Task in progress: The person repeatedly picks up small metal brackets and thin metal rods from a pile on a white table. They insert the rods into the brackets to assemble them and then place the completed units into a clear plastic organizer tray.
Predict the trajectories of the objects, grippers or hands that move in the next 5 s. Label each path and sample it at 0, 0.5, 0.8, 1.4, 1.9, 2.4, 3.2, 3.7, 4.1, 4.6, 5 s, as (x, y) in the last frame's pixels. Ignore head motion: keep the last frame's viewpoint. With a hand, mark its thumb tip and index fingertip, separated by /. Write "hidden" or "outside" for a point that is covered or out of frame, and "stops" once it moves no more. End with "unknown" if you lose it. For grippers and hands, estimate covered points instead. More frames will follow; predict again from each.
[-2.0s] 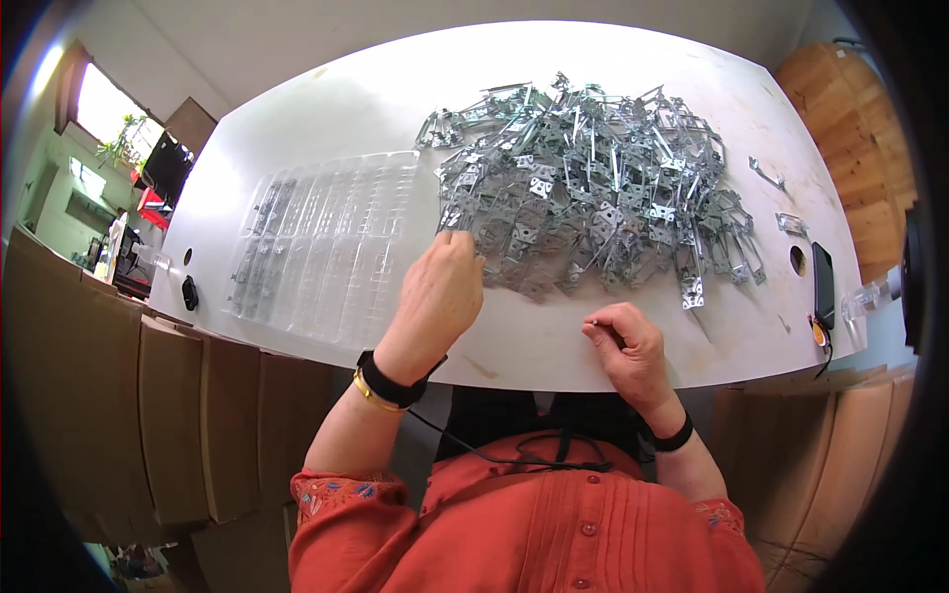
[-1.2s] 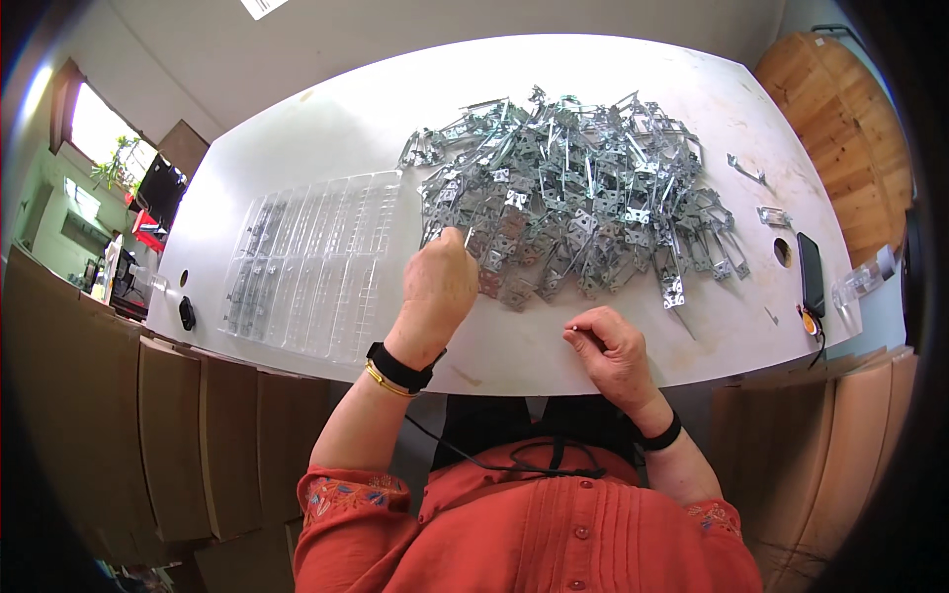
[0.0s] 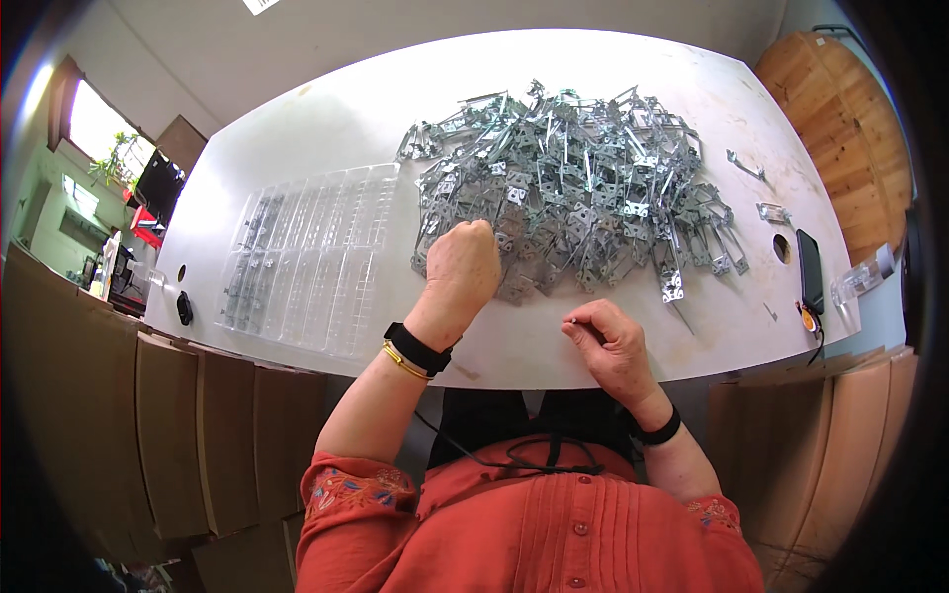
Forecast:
metal frame bracket: hidden (508, 272) (515, 290) (550, 311) (560, 314) (563, 319) (569, 320) (563, 341) (544, 334) (532, 323) (534, 326)
metal frame bracket: hidden (505, 272) (511, 287) (547, 312) (557, 314) (560, 318) (495, 264) stops
thin metal rod: (577, 322) (578, 319) (578, 320) (568, 326) (572, 325) (576, 322) (582, 317) (591, 310) stops
left hand: (494, 239)/(478, 248) (501, 245)/(491, 262) (512, 272)/(507, 291) (541, 299)/(531, 309) (550, 305)/(544, 310) (567, 314)/(563, 319) (488, 252)/(484, 249) (564, 316)/(570, 296) (522, 315)/(520, 315) (505, 315)/(497, 328) (506, 320)/(498, 334)
right hand: (568, 329)/(572, 322) (568, 328)/(572, 321) (570, 326)/(574, 320) (569, 327)/(565, 326) (568, 330)/(566, 328) (569, 330)/(569, 330) (579, 322)/(577, 320) (573, 343)/(570, 337) (594, 311)/(584, 304) (594, 304)/(588, 292) (596, 305)/(598, 303)

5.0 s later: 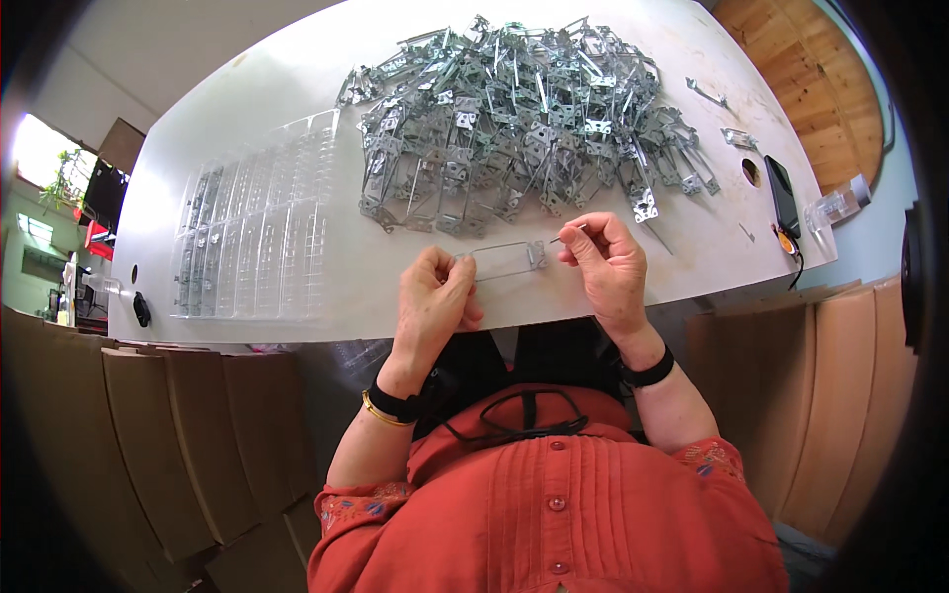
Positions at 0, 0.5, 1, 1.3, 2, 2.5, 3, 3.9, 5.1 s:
metal frame bracket: (501, 261) (506, 266) (509, 268) (513, 266) (526, 266) (507, 269) stops
left hand: (470, 258)/(463, 275) (473, 265)/(463, 284) (480, 266)/(467, 285) (486, 267)/(474, 287) (492, 263)/(481, 282) (480, 270)/(467, 289) stops
right hand: (566, 231)/(568, 229) (554, 236)/(560, 235) (557, 239)/(563, 238) (567, 239)/(569, 237) (577, 234)/(576, 229) (564, 241)/(564, 232) (557, 246)/(557, 236) (550, 247)/(555, 241) (542, 247)/(549, 241)

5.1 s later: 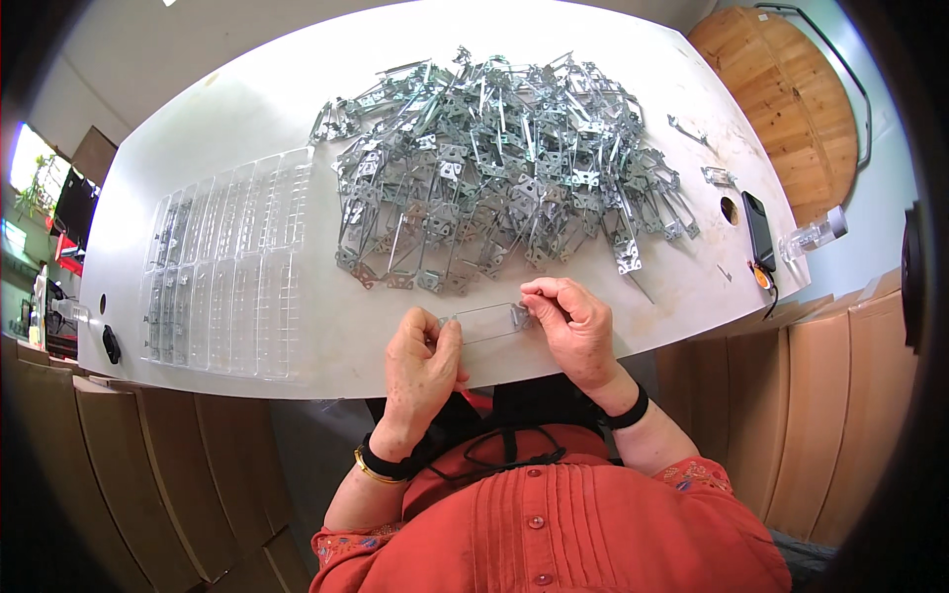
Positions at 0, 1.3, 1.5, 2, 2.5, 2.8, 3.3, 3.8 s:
thin metal rod: (529, 294) (527, 296) (522, 299) (528, 294) (531, 302) (531, 311) (531, 311) (524, 322)
right hand: (524, 300)/(531, 293) (527, 298)/(531, 290) (525, 300)/(530, 294) (531, 294)/(532, 284) (533, 309)/(537, 302) (531, 316)/(538, 311) (536, 314)/(536, 306) (528, 322)/(539, 313)

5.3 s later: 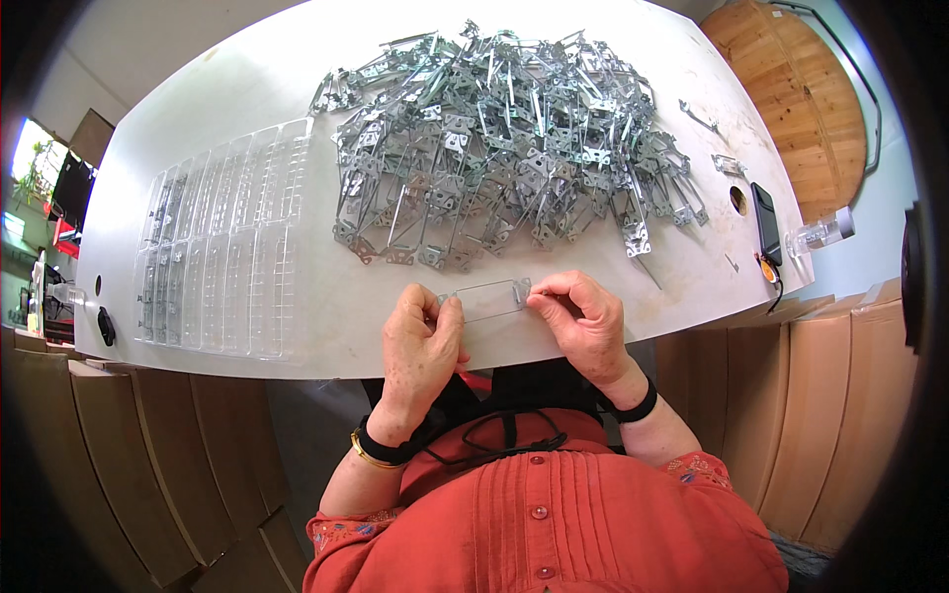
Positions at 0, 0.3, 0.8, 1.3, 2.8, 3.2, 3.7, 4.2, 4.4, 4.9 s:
metal frame bracket: (486, 299) (486, 299) (487, 299) (488, 300) (463, 301) (463, 298) (454, 293) (465, 314) (474, 310) (481, 315)
thin metal rod: (531, 296) (526, 299) (530, 297) (528, 300) (509, 298) (513, 277) (519, 283) (525, 290) stops
left hand: (453, 297)/(440, 318) (454, 298)/(441, 319) (454, 297)/(441, 318) (454, 298)/(441, 319) (424, 291)/(416, 312) (421, 286)/(409, 306) (430, 267)/(414, 277) (439, 279)/(429, 265) (448, 282)/(434, 270) (468, 297)/(475, 277)
right hand: (530, 301)/(542, 294) (529, 303)/(542, 296) (529, 301)/(541, 295) (527, 303)/(541, 296) (511, 300)/(529, 300) (503, 287)/(519, 282) (466, 312)/(486, 307) (514, 299)/(521, 294) (522, 300)/(528, 291) (525, 303)/(530, 291)

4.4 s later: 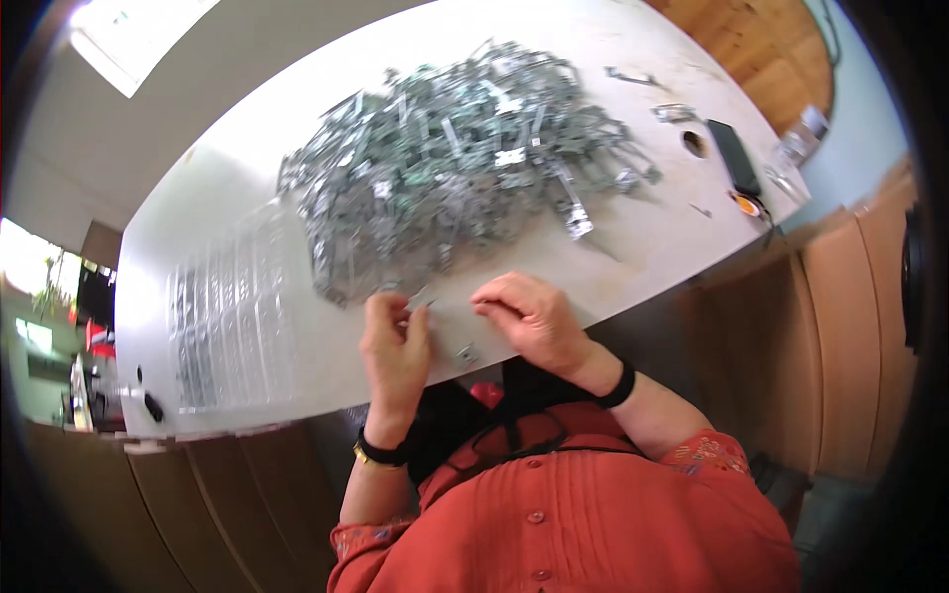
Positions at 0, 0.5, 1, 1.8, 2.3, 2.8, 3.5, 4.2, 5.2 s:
thin metal rod: (480, 302) (482, 303) (484, 301) (491, 294) (499, 292) (497, 293) (496, 289) (504, 292) (495, 295)
left hand: (418, 310)/(404, 302) (432, 319)/(433, 301) (376, 362)/(366, 349) (299, 404)/(303, 402) (321, 392)/(325, 391) (304, 453)/(310, 452) (416, 484)/(426, 481) (447, 462)/(456, 460) (448, 457)/(456, 456)
right hand: (479, 310)/(480, 301) (483, 312)/(482, 300) (485, 308)/(483, 298) (495, 299)/(491, 292) stops

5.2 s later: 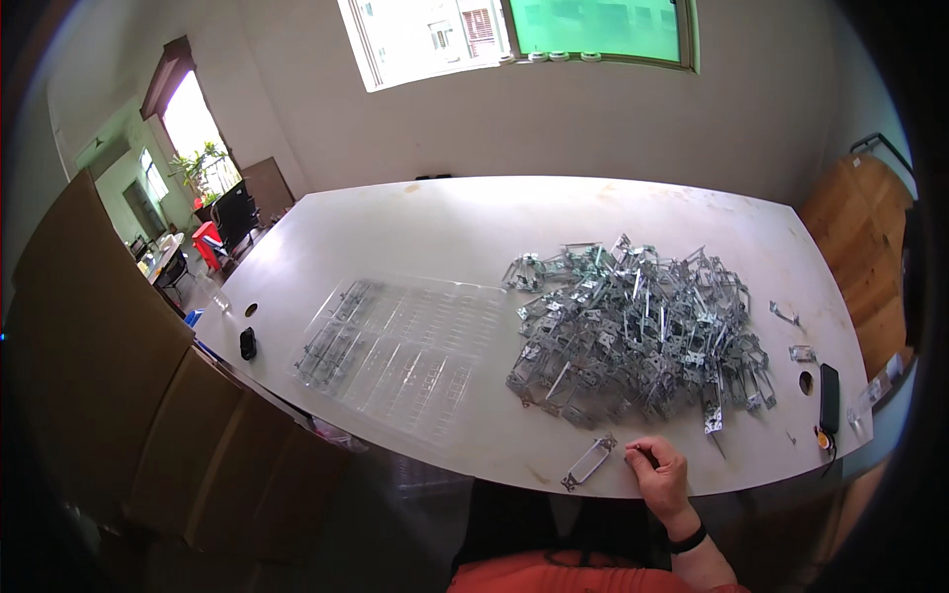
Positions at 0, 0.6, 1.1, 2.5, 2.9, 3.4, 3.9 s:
thin metal rod: (632, 449) (631, 447) (633, 446) (635, 444) (633, 448) (628, 452) (615, 464)
left hand: (476, 556)/(482, 560) (424, 581)/(426, 591) (448, 467)/(446, 481) (587, 450)/(586, 435) (576, 449)/(580, 442) (585, 440)/(583, 430) (596, 423)/(591, 414)
right hand: (631, 452)/(632, 449) (629, 453)/(631, 446) (630, 451)/(631, 444) (639, 449)/(640, 441) (637, 451)/(640, 443) (630, 454)/(631, 449) (616, 465)/(618, 465)

